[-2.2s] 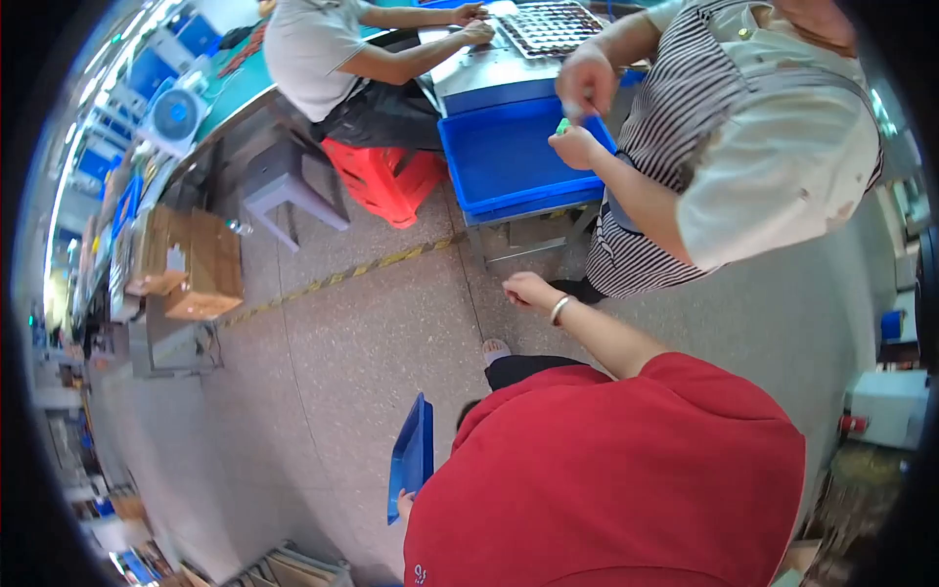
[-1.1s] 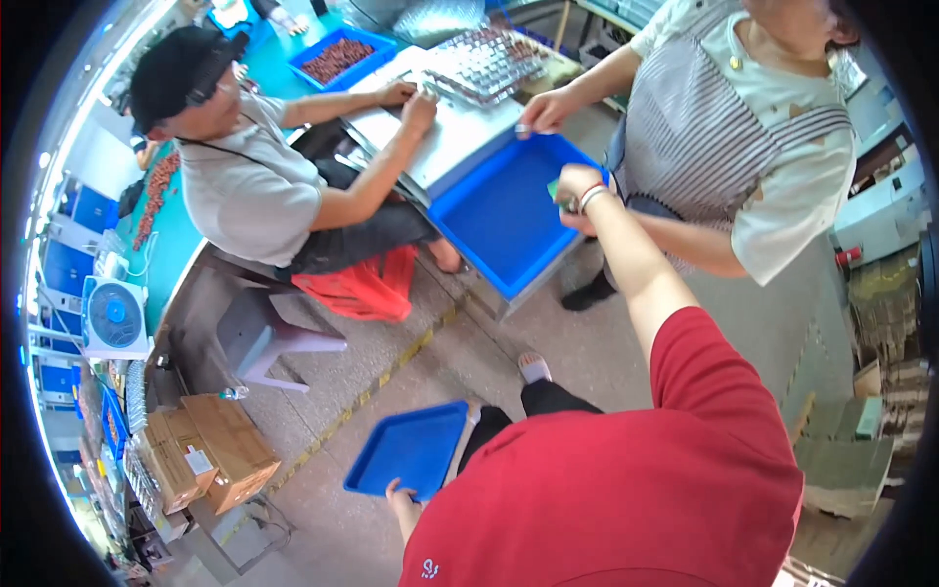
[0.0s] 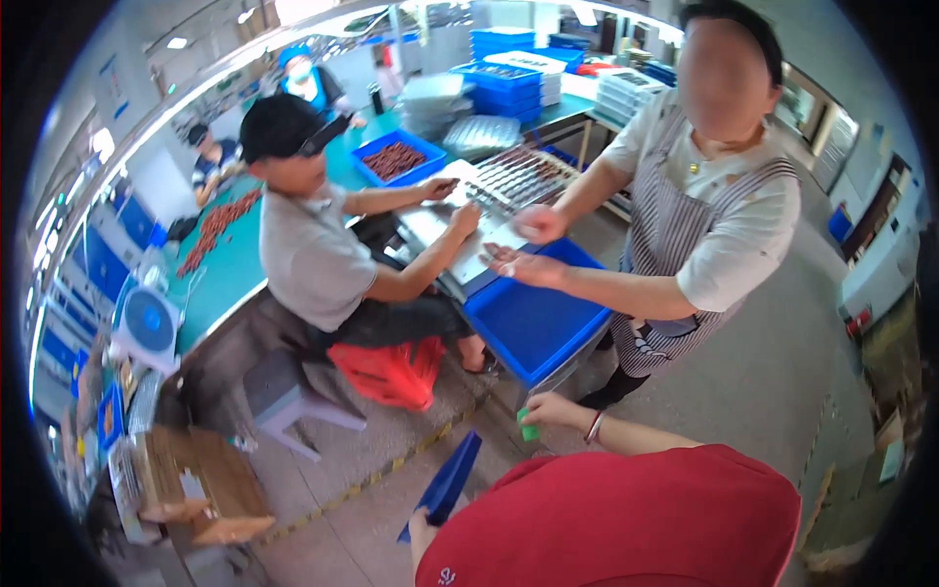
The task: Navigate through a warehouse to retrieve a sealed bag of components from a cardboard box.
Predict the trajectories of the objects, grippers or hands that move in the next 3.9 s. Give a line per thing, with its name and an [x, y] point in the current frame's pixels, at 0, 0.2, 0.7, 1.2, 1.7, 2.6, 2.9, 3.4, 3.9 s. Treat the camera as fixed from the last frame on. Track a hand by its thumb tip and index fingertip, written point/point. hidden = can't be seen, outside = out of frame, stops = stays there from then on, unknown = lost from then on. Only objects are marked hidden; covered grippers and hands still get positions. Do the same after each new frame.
dark blue plastic tray: [445, 484] [448, 472] [454, 485] [477, 476] [465, 453] [443, 460] [445, 468] [413, 494] [453, 496]
small green card: [527, 424] [525, 414] [499, 452] hidden hidden [480, 445] [455, 455] [426, 487] [458, 491]
left hand: [439, 512]/[435, 507] [443, 505]/[442, 498] [443, 510]/[443, 501] [447, 507]/[454, 501] [458, 488]/[459, 482] [457, 460]/[462, 457] [456, 470]/[466, 473] [423, 501]/[430, 509] [455, 505]/[458, 513]
right hand: [524, 418]/[532, 418] [520, 410]/[528, 411] [501, 456]/[466, 435] [504, 458]/[488, 456] [470, 464]/[465, 464] [475, 444]/[468, 432] [449, 458]/[439, 447] [424, 483]/[418, 471] [490, 462]/[489, 457]

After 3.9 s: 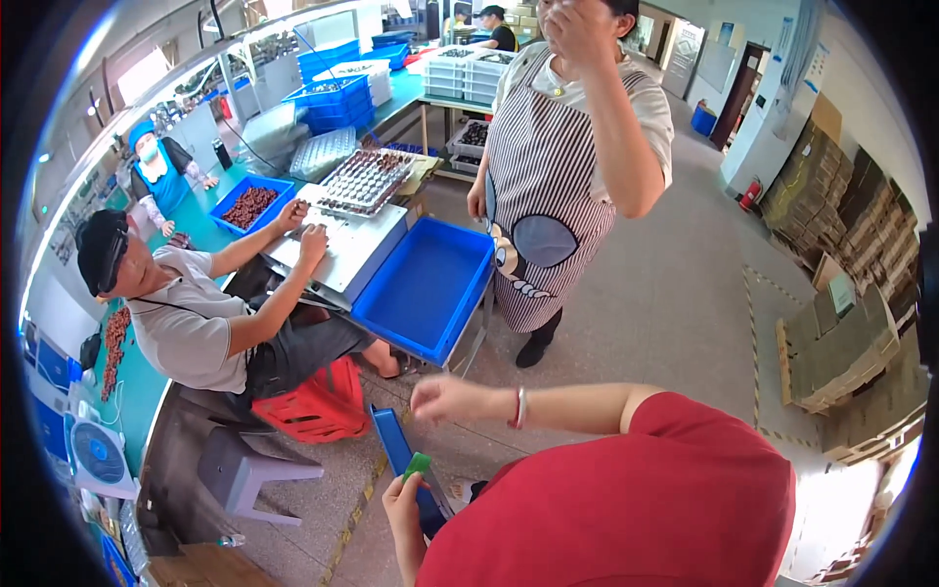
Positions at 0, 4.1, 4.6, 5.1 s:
dark blue plastic tray: [409, 470] [518, 447] [511, 450] [507, 455]
small green card: [417, 467] [572, 458] [563, 462] [555, 470]
left hand: [416, 476]/[423, 483] [540, 462]/[544, 475] [534, 464]/[539, 475] [525, 467]/[533, 475]

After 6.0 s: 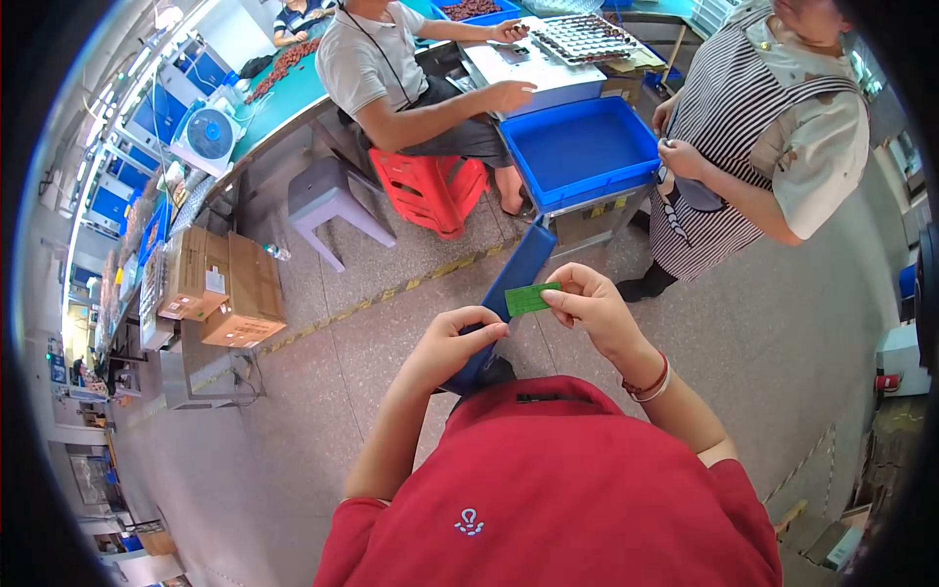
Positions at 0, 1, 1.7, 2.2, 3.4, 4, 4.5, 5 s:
dark blue plastic tray: [502, 304] [421, 310] [334, 332] [381, 326] [462, 237] [393, 212] [384, 199] [373, 208]
small green card: [531, 298] [435, 308] [329, 319] [513, 63] stops
copper wire ring coil: hidden hidden [403, 270] [472, 215] [461, 264] [391, 234] [374, 222] [367, 217]
left hand: [505, 330]/[504, 335] [421, 314]/[424, 323] [315, 316]/[321, 326] [354, 310]/[361, 320] [462, 277]/[459, 262] [400, 242]/[401, 229] [380, 227]/[379, 220] [376, 218]/[372, 219]
right hand: [548, 295]/[549, 296] [577, 325]/[568, 326] [402, 299]/[371, 285] [490, 188]/[452, 213] [465, 250]/[463, 260] [396, 226]/[399, 237] [404, 207]/[402, 220] [518, 122]/[520, 125]

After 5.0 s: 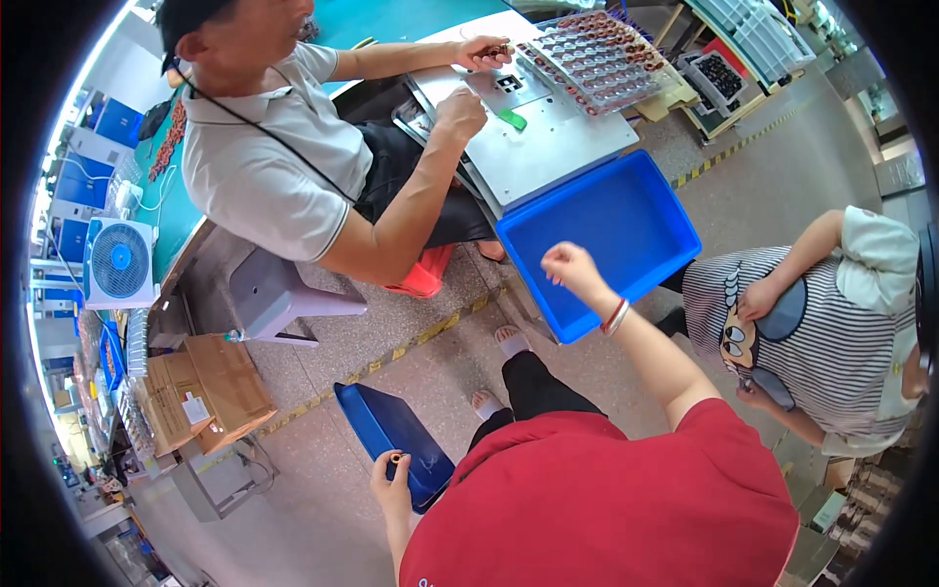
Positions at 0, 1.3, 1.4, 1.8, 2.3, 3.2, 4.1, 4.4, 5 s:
dark blue plastic tray: [396, 440] [420, 410] [418, 414] [413, 429] [423, 440] [430, 437] [425, 427] [408, 429] [417, 425]
small green card: [511, 119] [528, 146] [538, 164] [497, 311] [498, 377] [477, 419] [478, 445] [470, 448] [478, 448]
copper wire ring coil: [396, 458] [417, 439] [416, 442] [414, 455] [419, 463] [432, 458] [456, 452] stops
left hand: [407, 458]/[402, 457] [427, 439]/[422, 438] unknown
right hand: [545, 264]/[547, 264] [537, 148]/[538, 146] [544, 161]/[546, 161] [499, 310]/[505, 306] [491, 387]/[485, 373] [473, 426]/[472, 420] [450, 446]/[460, 452] [442, 448]/[453, 455] [450, 449]/[457, 453]

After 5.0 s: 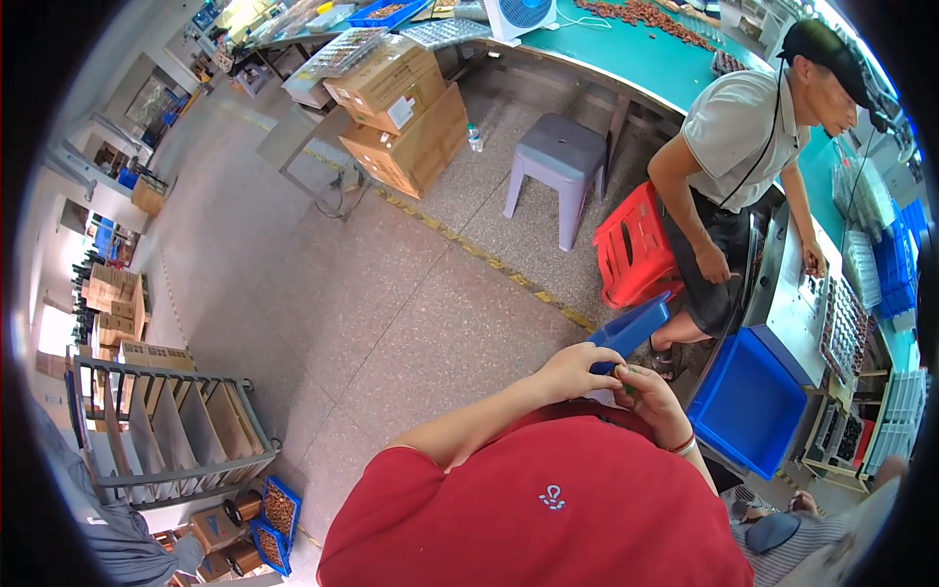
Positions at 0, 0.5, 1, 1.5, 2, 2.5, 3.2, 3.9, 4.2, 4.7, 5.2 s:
dark blue plastic tray: [627, 332] [620, 334] [597, 347] [597, 348] [594, 347] [601, 349] [590, 357] [602, 365] [598, 363] [604, 368] [591, 352]
small green card: [629, 390] [627, 389] [596, 392] [596, 393] [596, 387] [598, 393] [626, 389] [580, 398] [586, 403] [594, 410] [576, 394]
left hand: [613, 383]/[617, 365] [608, 387]/[614, 371] [575, 380]/[583, 364] [573, 381]/[580, 366] [573, 380]/[579, 366] [579, 379]/[588, 365] [564, 362]/[585, 347] [575, 389]/[586, 374] [575, 389]/[583, 377] [578, 393]/[582, 383] [563, 379]/[569, 370]
right hand: [624, 367]/[618, 376] [622, 373]/[614, 380] [586, 371]/[581, 384] [585, 374]/[578, 379] [585, 373]/[580, 381] [589, 371]/[585, 384] [616, 366]/[614, 379] [572, 372]/[574, 387] [577, 377]/[578, 395] [585, 387]/[582, 400] [565, 370]/[567, 384]

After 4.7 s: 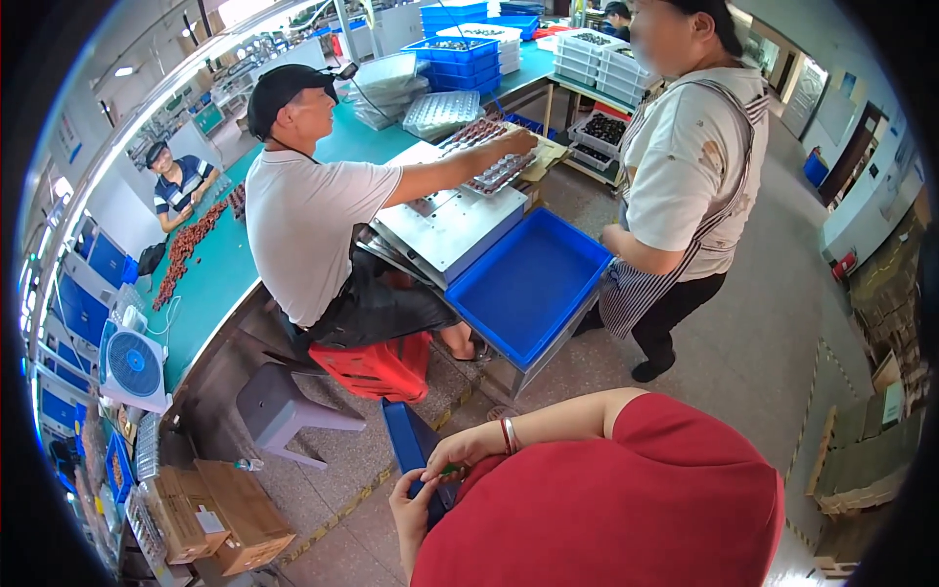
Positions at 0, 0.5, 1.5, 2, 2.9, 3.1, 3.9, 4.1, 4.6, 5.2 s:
dark blue plastic tray: [417, 452] [400, 460] [473, 456] [548, 469] [576, 548] [546, 567] [607, 586] outside outside outside
small green card: [452, 471] [434, 483] [501, 498] [590, 525] [686, 539] [693, 539] [693, 446] [677, 463] [670, 488] [690, 529]
copper wire ring coil: hidden hidden hidden hidden [681, 543] [687, 543] [688, 447] [671, 466] [666, 492] [683, 537]
left hand: [434, 481]/[427, 474] [419, 491]/[413, 482] [486, 497]/[482, 484] [566, 504]/[560, 492] [561, 567]/[559, 551] [546, 582]/[538, 576] outside outside outside outside
right hand: [425, 478]/[439, 481] [408, 490]/[423, 491] [477, 495]/[483, 503] [566, 499]/[564, 507] [679, 528]/[678, 532] [688, 529]/[687, 534] [685, 444]/[686, 448] [666, 460]/[668, 465] [659, 490]/[662, 494] [679, 541]/[679, 540]

